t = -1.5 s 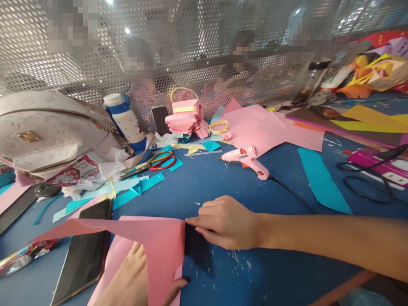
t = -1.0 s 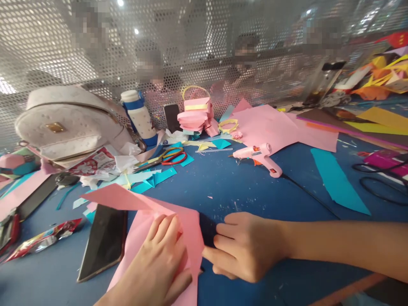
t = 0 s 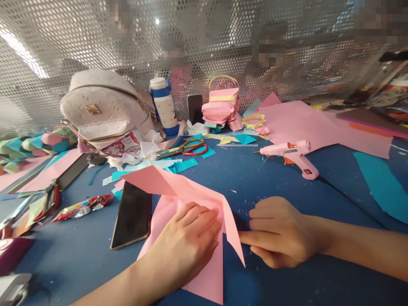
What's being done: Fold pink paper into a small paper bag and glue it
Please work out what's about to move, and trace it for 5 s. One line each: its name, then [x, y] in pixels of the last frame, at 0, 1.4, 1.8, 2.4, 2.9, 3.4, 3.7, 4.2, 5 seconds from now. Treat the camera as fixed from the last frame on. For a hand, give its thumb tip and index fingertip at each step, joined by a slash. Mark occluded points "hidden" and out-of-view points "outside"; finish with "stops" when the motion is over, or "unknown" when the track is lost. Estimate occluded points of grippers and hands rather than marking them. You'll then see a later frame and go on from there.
creased pink paper sheet: [194, 212] [227, 231] [223, 179] [214, 183] [214, 178] [221, 177] [222, 178] [218, 178] [241, 205]
left hand: [214, 232]/[220, 231] [214, 213]/[221, 218] outside [217, 205]/[226, 193] [191, 192]/[193, 213] [205, 198]/[207, 212] [206, 201]/[208, 212] [196, 206]/[199, 193] [208, 210]/[214, 198]
right hand: [251, 243]/[235, 236] [248, 236]/[249, 232] [258, 184]/[258, 186] [231, 206]/[237, 214] [220, 204]/[221, 209] [213, 203]/[212, 204] [213, 205]/[216, 208] [216, 206]/[217, 207] [215, 204]/[208, 209]

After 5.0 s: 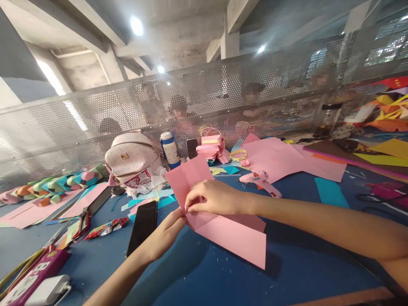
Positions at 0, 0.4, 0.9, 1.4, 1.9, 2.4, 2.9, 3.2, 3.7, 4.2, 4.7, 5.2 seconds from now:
creased pink paper sheet: [207, 212] [209, 215] [211, 218] [214, 219] [215, 210] [211, 207] [182, 182] [177, 169] [170, 165] [175, 165] [183, 163] [177, 164]
left hand: [188, 215]/[195, 211] [189, 218]/[192, 230] [186, 219]/[181, 229] [183, 206]/[181, 215] [188, 198]/[198, 186] [180, 202]/[187, 187] [214, 204]/[200, 176] [202, 178]/[188, 163] [186, 157]/[179, 155] [186, 160]/[180, 156] [187, 160]/[186, 158] [193, 163]/[189, 161]
right hand: [190, 210]/[187, 213] [189, 209]/[188, 210] [188, 210]/[189, 209] [183, 195]/[191, 192] [200, 182]/[206, 184] [197, 179]/[202, 181] [195, 159]/[199, 161] [197, 155]/[202, 157] [191, 165]/[194, 163] [197, 160]/[192, 157] [200, 160]/[197, 165] [199, 159]/[197, 163]

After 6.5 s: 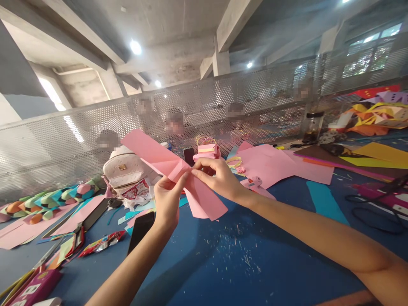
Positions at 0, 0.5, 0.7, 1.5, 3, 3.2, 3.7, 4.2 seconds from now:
creased pink paper sheet: [178, 173] [176, 173] [176, 174] [173, 174] [173, 175] [173, 177] [170, 182] [171, 184]
left hand: [189, 173]/[186, 169] [188, 173]/[186, 171] [187, 173]/[184, 172] [188, 175]/[183, 174] [187, 180]/[184, 180] [187, 181]/[183, 180] [184, 181]/[176, 178] unknown
right hand: [192, 171]/[193, 176] [193, 171]/[189, 167] [191, 171]/[189, 169] [193, 170]/[192, 170] [190, 172]/[190, 172] [191, 172]/[190, 172] [191, 171]/[188, 172] [191, 172]/[187, 169]

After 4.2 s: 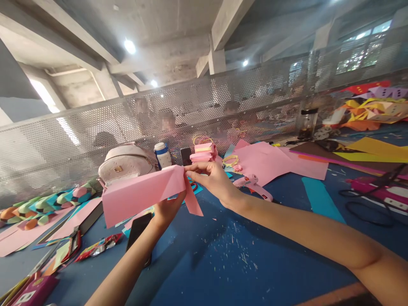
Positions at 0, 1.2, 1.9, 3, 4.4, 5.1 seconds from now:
creased pink paper sheet: [166, 184] [177, 171] [181, 174] [190, 202] [201, 206] [202, 220]
right hand: [185, 172]/[182, 169] [185, 169]/[191, 161] [189, 168]/[181, 156] [203, 220]/[201, 214] [186, 229]/[193, 233] [186, 224]/[191, 232]

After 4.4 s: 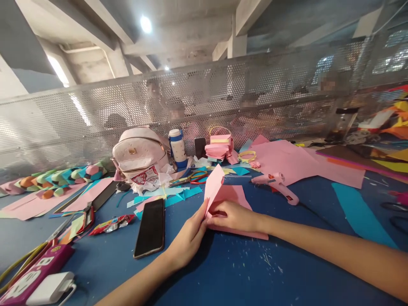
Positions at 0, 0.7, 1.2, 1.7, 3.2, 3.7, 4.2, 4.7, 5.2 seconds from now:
creased pink paper sheet: [223, 200] [224, 214] [229, 221] [229, 221] [237, 232] [240, 233] [235, 228] [223, 221] [205, 176]
left hand: [208, 219]/[210, 198] [206, 221]/[215, 206] [208, 217]/[211, 226] [206, 218]/[207, 228] unknown
right hand: [207, 221]/[213, 226] [207, 216]/[211, 225] [210, 223]/[213, 228] [209, 223]/[213, 231] [228, 208]/[226, 211] [231, 209]/[229, 212] [225, 194]/[226, 200] [217, 193]/[217, 194] [227, 157]/[229, 164]

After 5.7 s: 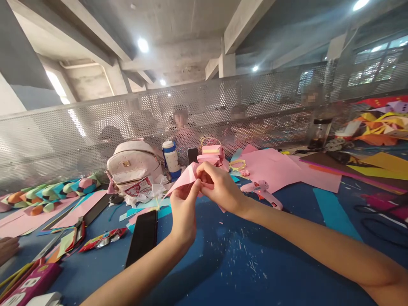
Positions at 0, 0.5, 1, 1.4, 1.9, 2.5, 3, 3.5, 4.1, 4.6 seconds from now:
creased pink paper sheet: [193, 177] [186, 169] [186, 174] [186, 183] [186, 185] [184, 190] [182, 189] [189, 187] [195, 187] [194, 187]
left hand: [201, 178]/[198, 172] [190, 173]/[190, 172] [190, 174]/[189, 171] [191, 178]/[191, 179] [198, 184]/[193, 181] [207, 193]/[197, 183] [203, 191]/[199, 182] [193, 185]/[194, 190] [192, 182]/[194, 175] [193, 183]/[196, 175]
right hand: [198, 182]/[199, 181] [195, 180]/[196, 178] [197, 172]/[192, 166] [198, 171]/[197, 169] [199, 174]/[201, 176] [200, 175]/[202, 177] [199, 179]/[196, 176] [195, 179]/[188, 172] [195, 178]/[193, 173] [196, 179]/[194, 176]

